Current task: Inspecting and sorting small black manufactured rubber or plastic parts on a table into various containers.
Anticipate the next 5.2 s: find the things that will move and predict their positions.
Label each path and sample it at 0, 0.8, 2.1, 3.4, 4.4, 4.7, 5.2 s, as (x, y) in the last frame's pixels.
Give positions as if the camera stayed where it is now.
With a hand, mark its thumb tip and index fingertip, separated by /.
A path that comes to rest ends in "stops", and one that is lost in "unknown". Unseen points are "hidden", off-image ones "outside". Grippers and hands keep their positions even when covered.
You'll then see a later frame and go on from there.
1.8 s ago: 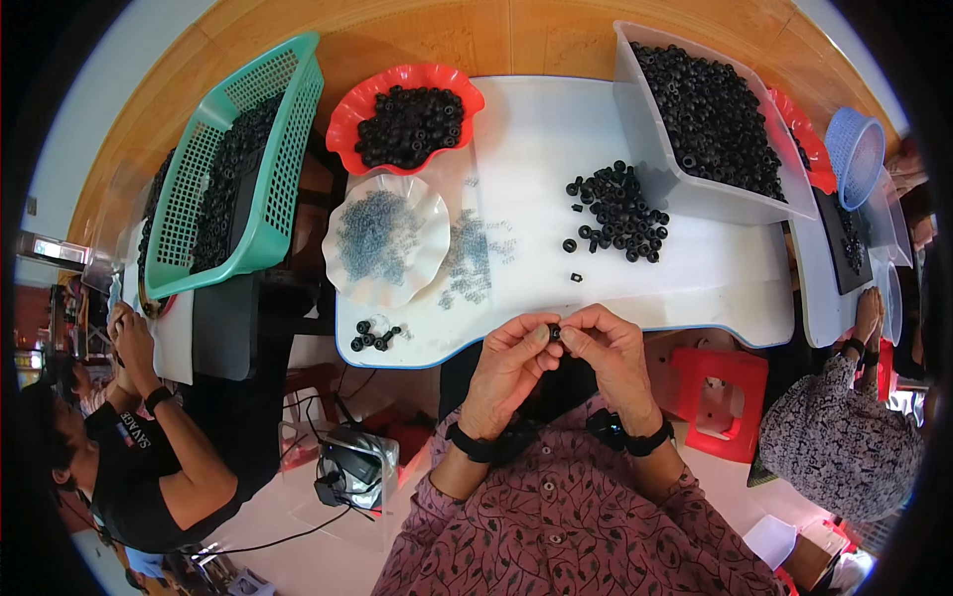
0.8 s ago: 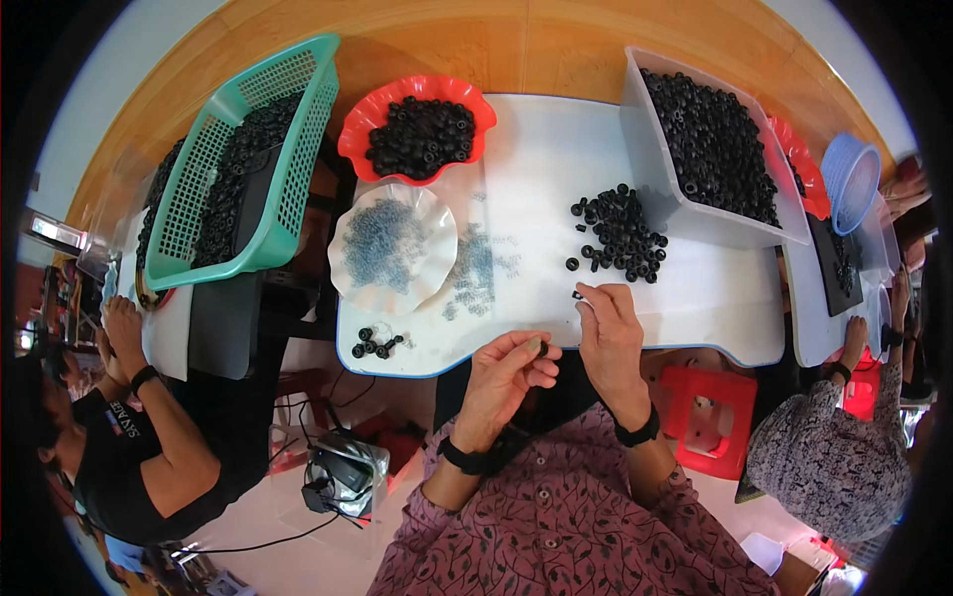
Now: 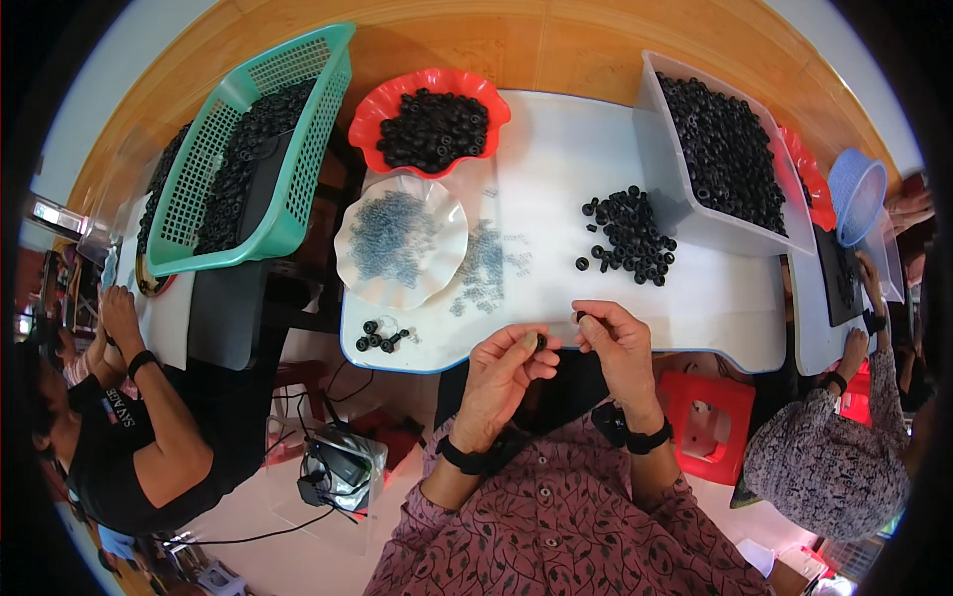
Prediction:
black round plastic housing: (539, 341) (555, 340) (559, 346) (559, 339) (557, 346) stops
small black plastic plunger: (579, 316) (572, 337) (571, 344) (570, 336) (566, 345) stops
left hand: (529, 337)/(546, 329) (540, 340)/(555, 325) (543, 349)/(558, 333) stops
right hand: (583, 320)/(576, 305) (577, 344)/(573, 329) (574, 351)/(575, 336) (573, 343)/(572, 330) (568, 350)/(569, 336) stops

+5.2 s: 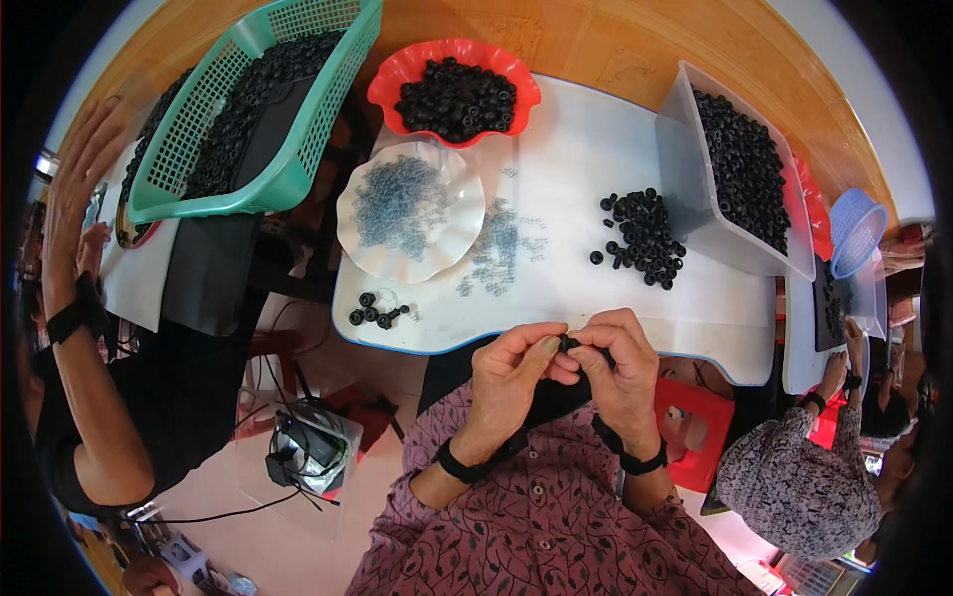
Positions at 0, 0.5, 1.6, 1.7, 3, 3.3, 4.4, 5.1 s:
black round plastic housing: (564, 343) hidden (562, 344) (562, 345) (544, 315) hidden hidden hidden
left hand: (551, 341)/(562, 324) (560, 346)/(561, 329) (555, 345)/(563, 330) (554, 344)/(562, 330) (500, 302)/(503, 283) (497, 291)/(496, 275) (481, 295)/(484, 281) (483, 285)/(488, 272)
right hand: (577, 346)/(583, 336) (569, 352)/(573, 343) (538, 338)/(544, 316) (537, 338)/(544, 315) (546, 325)/(554, 317) (533, 107)/(531, 109) (597, 297)/(607, 315) (620, 289)/(624, 302)

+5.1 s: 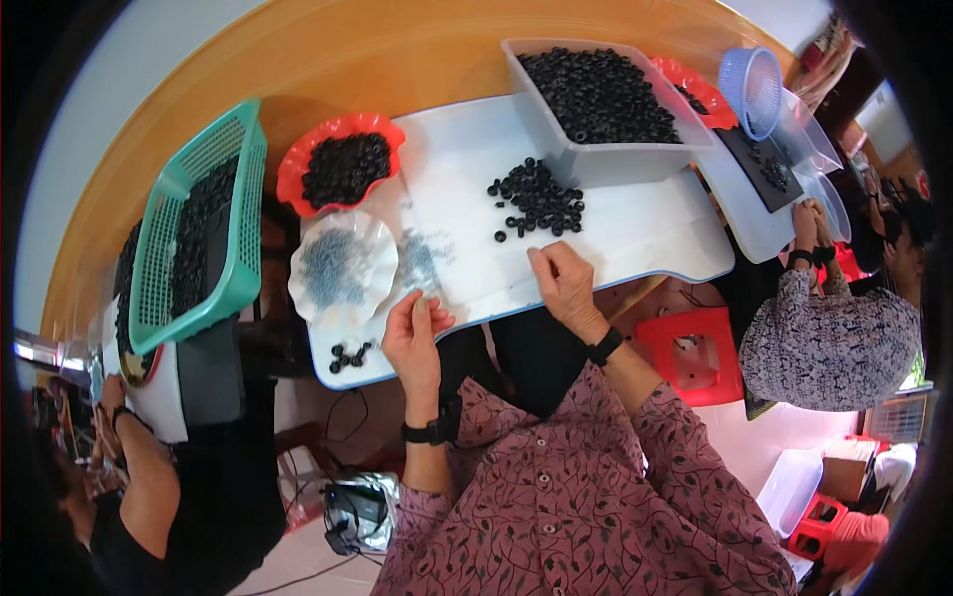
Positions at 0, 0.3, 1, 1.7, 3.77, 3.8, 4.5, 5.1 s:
left hand: (420, 304)/(421, 293) (417, 302)/(419, 292) (420, 302)/(422, 292) (427, 304)/(426, 293) (437, 307)/(434, 295) (437, 307)/(434, 295) (437, 312)/(434, 299) (438, 315)/(435, 301)
right hand: (533, 254)/(545, 263) (532, 250)/(541, 261) (536, 252)/(538, 247) (529, 252)/(525, 232) (511, 208)/(509, 202) (511, 209)/(509, 203) (496, 236)/(495, 232) (515, 244)/(507, 234)

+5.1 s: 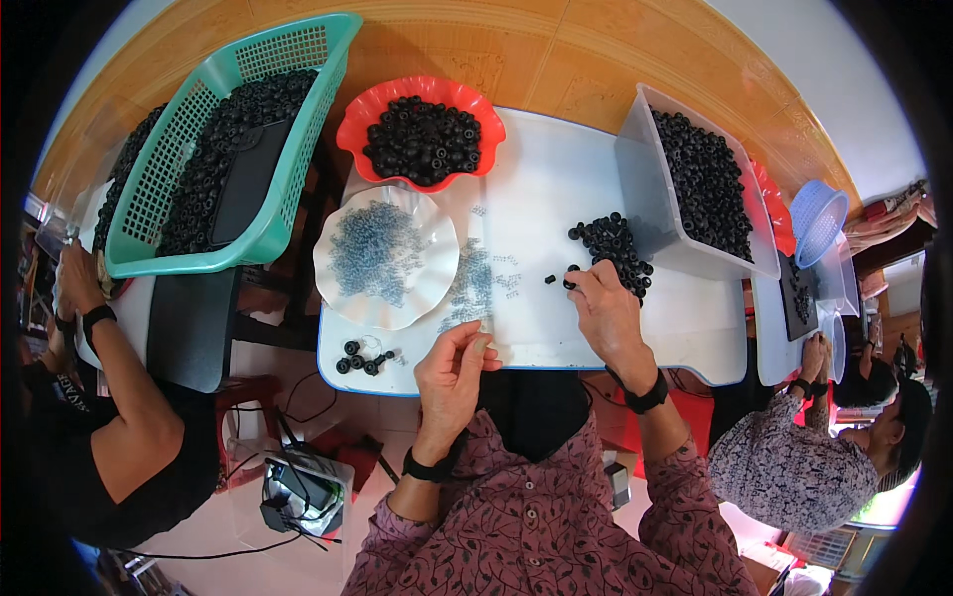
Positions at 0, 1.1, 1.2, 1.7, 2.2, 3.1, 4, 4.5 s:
black round plastic housing: (570, 283) (524, 365) (523, 366) (501, 359) (495, 356) (502, 357) (517, 374) (516, 372)
left hand: (480, 342)/(479, 326) (514, 368)/(524, 352) (513, 367)/(523, 351) (492, 361)/(501, 344) (482, 356)/(495, 339) (489, 360)/(499, 341) (508, 373)/(518, 360) (501, 372)/(516, 356)
right hand: (576, 295)/(573, 282) (524, 376)/(530, 362) (525, 376)/(531, 362) (532, 315)/(530, 303) (516, 299)/(522, 296) (525, 357)/(528, 351) (530, 376)/(535, 371) (533, 371)/(533, 361)

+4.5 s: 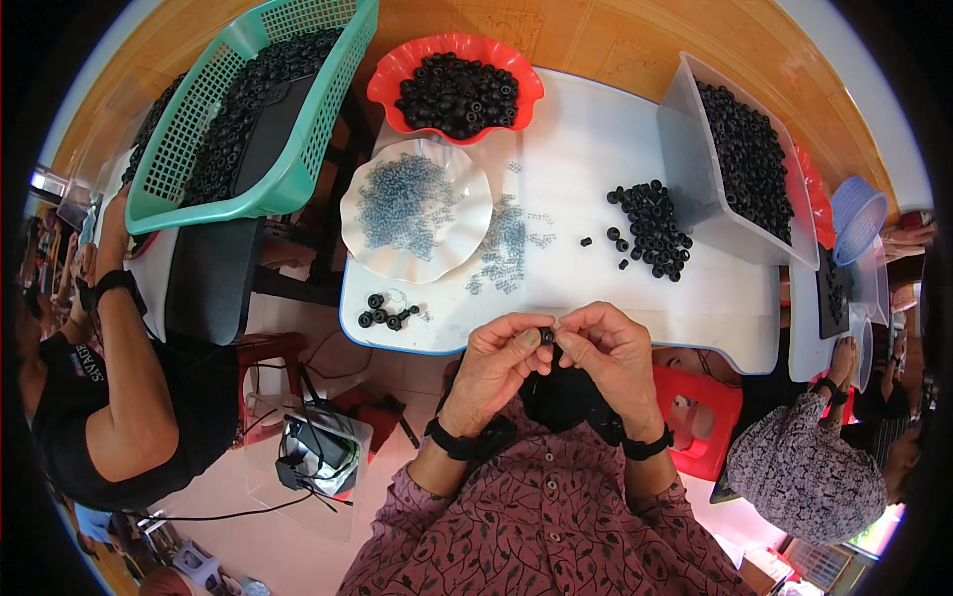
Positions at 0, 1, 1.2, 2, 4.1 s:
small black plastic plunger: (585, 241) (585, 241) (584, 252) (575, 301) hidden
right hand: (564, 336)/(565, 325) (599, 261)/(601, 253) (593, 244)/(599, 240) (579, 306)/(578, 292) unknown

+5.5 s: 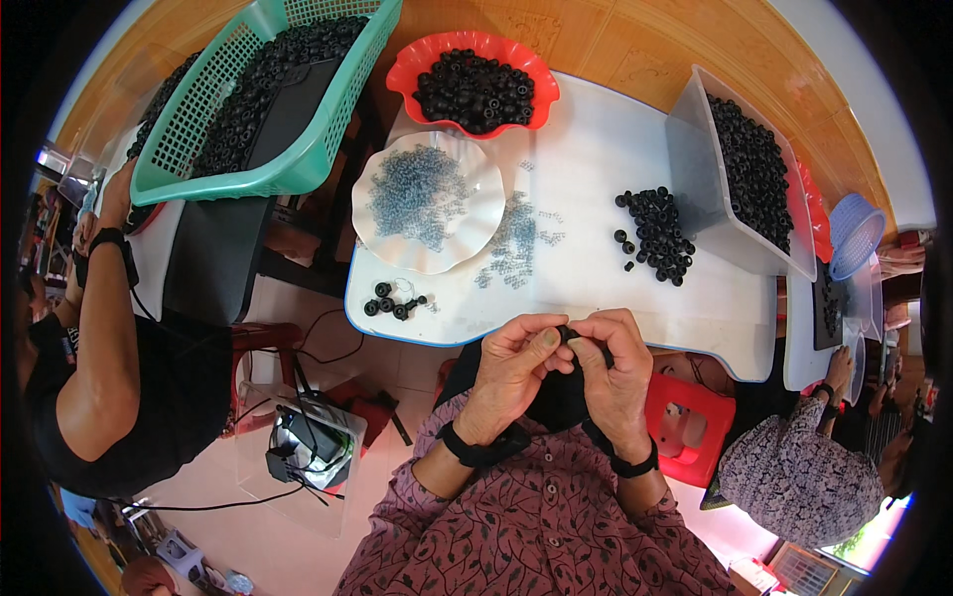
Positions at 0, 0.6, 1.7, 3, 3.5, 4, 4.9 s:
right hand: (579, 339)/(581, 326) (578, 334)/(581, 323) (569, 332)/(572, 320) (569, 333)/(570, 320) (568, 335)/(563, 323) (561, 352)/(559, 337) (571, 333)/(584, 301)

